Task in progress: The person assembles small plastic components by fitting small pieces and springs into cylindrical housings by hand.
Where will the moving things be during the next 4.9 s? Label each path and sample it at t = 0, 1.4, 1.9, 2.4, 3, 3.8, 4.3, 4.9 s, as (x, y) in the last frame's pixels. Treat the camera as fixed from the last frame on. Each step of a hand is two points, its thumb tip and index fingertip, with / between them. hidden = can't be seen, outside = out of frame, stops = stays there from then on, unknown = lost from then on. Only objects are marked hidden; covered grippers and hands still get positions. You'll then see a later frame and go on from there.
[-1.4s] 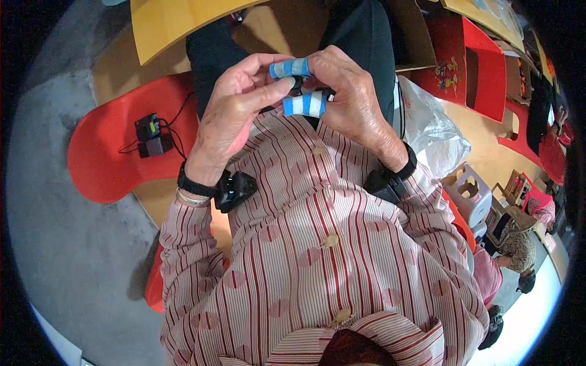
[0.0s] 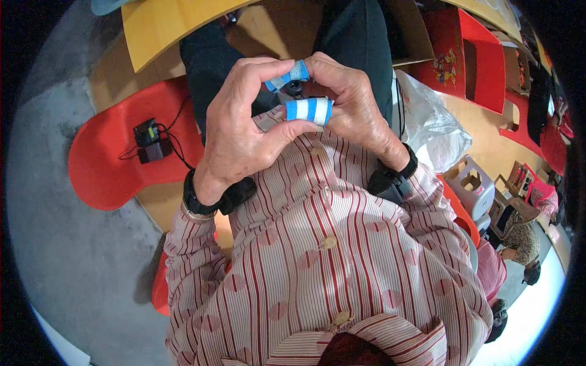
left hand: (313, 128)/(290, 64) (314, 118)/(295, 65) (263, 97)/(268, 68) (249, 57)/(249, 44) outside outside outside outside
right hand: (290, 114)/(288, 79) (294, 106)/(297, 80) (367, 58)/(361, 43) (417, 39)/(417, 23) (365, 46)/(352, 28) outside outside outside

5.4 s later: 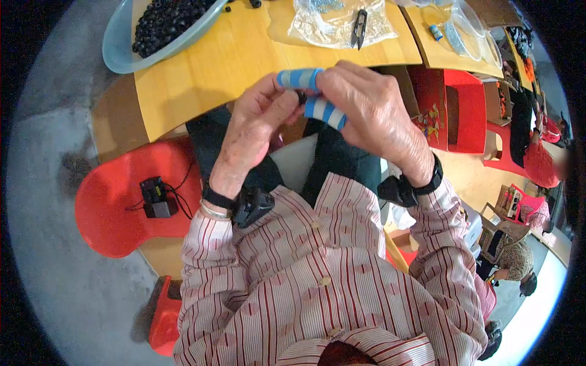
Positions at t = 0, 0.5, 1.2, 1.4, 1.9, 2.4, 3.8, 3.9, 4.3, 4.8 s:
black cylindrical plastic housing: (300, 97) (296, 103) (252, 99) (240, 99) (217, 56) (223, 56) (253, 151) (252, 156) (273, 170) (309, 165)
small black plastic plunger: hidden hidden hidden hidden hidden hidden (300, 159) (293, 170) (291, 186) (326, 183)
left hand: (296, 90)/(304, 85) (286, 101)/(302, 98) (255, 111)/(265, 98) (242, 107)/(243, 94) (224, 59)/(218, 54) (230, 61)/(221, 54) (260, 157)/(250, 142) (261, 163)/(250, 147) (278, 179)/(270, 158) (317, 174)/(305, 154)
right hand: (324, 112)/(317, 86) (319, 107)/(308, 83) (303, 137)/(251, 95) (284, 112)/(241, 80) outside outside (311, 164)/(293, 143) (300, 174)/(286, 153) (298, 187)/(289, 167) (333, 186)/(334, 167)

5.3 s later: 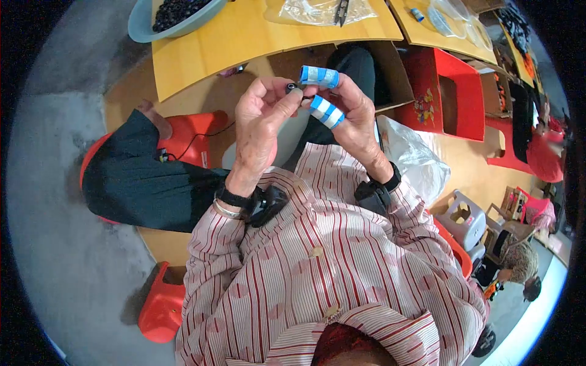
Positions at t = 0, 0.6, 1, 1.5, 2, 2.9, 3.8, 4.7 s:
black cylindrical plastic housing: (291, 89) (311, 102) (312, 101) (309, 99) (312, 102) hidden hidden (309, 106)
small black plastic plunger: (308, 98) (321, 104) (322, 104) (319, 100) (322, 104) hidden hidden hidden
left hand: (297, 94)/(290, 84) (314, 111)/(305, 98) (314, 107)/(306, 96) (312, 104)/(304, 94) (314, 106)/(308, 97) (317, 107)/(318, 98) (309, 106)/(314, 97) (313, 111)/(313, 99)
right hand: (309, 103)/(308, 75) (329, 108)/(331, 76) (330, 109)/(332, 82) (322, 106)/(326, 81) (322, 111)/(327, 89) (329, 116)/(332, 97) (325, 121)/(323, 100) (328, 119)/(322, 92)

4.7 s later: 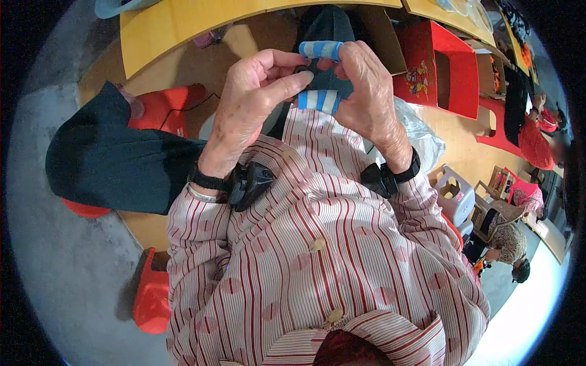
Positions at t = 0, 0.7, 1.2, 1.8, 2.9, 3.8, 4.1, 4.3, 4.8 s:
black cylindrical plastic housing: (300, 70) (308, 77) (313, 82) (312, 80) (306, 81) (318, 83) (322, 83) (319, 86) (319, 91)
left hand: (307, 77)/(305, 62) (308, 86)/(307, 54) (303, 78)/(307, 55) (305, 91)/(309, 57) (308, 91)/(310, 63) (313, 89)/(314, 67) (325, 130)/(326, 60) (327, 129)/(325, 59) (320, 126)/(325, 64)
right hand: (324, 87)/(320, 53) (322, 97)/(313, 71) (315, 102)/(320, 72) (307, 105)/(310, 67) (306, 106)/(311, 73) (312, 102)/(314, 74) (312, 105)/(319, 72) (311, 110)/(313, 75) (310, 114)/(311, 81)

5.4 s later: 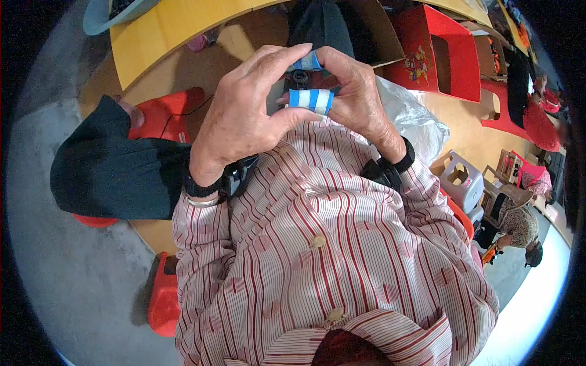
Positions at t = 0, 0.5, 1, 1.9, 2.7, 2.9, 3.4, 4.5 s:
black cylindrical plastic housing: (299, 78) (297, 77) hidden hidden (254, 77) (252, 74) (256, 72) (263, 62)
left hand: (311, 114)/(310, 48) (307, 118)/(306, 50) (307, 89)/(300, 57) (258, 57)/(285, 66) (251, 55)/(272, 49) (248, 55)/(270, 47) (242, 56)/(264, 54) (244, 45)/(270, 57)
right hand: (291, 100)/(300, 69) (290, 103)/(298, 69) (298, 76)/(291, 75) (274, 49)/(270, 48) (298, 37)/(289, 23) (290, 64)/(279, 40) (279, 76)/(272, 54) (284, 60)/(273, 37)

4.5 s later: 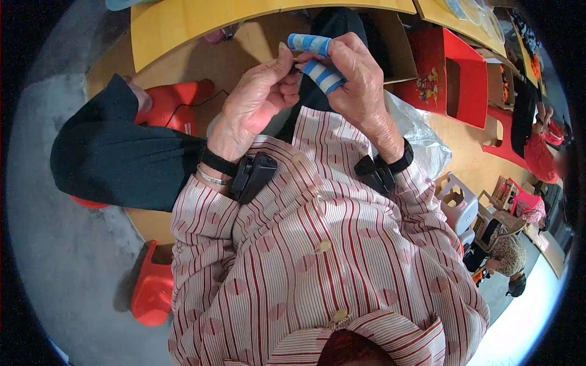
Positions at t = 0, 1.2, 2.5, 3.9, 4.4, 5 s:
black cylindrical plastic housing: (294, 68) (273, 47) (232, 38) hidden (266, 45) (279, 56)
small black plastic plunger: hidden hidden hidden (261, 59) (280, 54) (297, 48)
left hand: (279, 49)/(300, 64) (257, 43)/(279, 47) (215, 32)/(238, 34) (250, 46)/(258, 39) (257, 46)/(270, 34) (268, 57)/(285, 48)
right hand: (313, 69)/(309, 47) (306, 6)/outside outside (292, 71)/(261, 28) (291, 63)/(294, 1) (314, 55)/outside

